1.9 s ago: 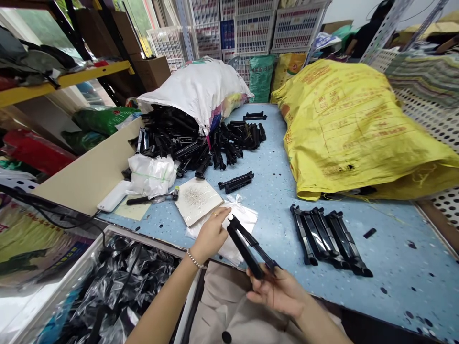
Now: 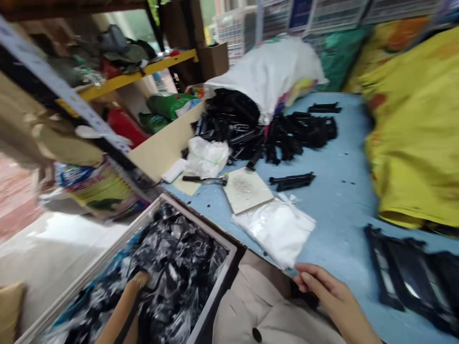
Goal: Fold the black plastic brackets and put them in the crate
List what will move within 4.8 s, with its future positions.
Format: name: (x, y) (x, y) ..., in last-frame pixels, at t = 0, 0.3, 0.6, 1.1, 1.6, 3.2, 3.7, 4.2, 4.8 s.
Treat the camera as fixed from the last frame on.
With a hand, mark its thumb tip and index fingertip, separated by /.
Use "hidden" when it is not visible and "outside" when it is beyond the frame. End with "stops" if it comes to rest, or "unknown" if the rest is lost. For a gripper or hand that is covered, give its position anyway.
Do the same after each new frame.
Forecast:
black plastic bracket pair: (391, 269) (391, 269) (372, 253) (367, 253) (335, 220) hidden hidden hidden hidden
black plastic bracket pair: (426, 282) (426, 282) (426, 282) (426, 282) (426, 282) (426, 282) (367, 267) (376, 246) (355, 214)
right hand: (308, 276)/(299, 270) (414, 269)/(408, 266) (378, 278)/(378, 262) (378, 268)/(369, 254) (337, 235)/(330, 234) (381, 256)/(378, 248) (363, 288)/(348, 283) (364, 260)/(351, 260) (336, 230)/(332, 232)

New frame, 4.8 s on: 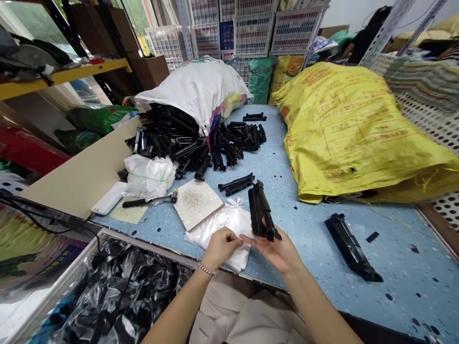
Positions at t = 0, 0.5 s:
left hand: (240, 242)/(236, 246) (222, 242)/(232, 243)

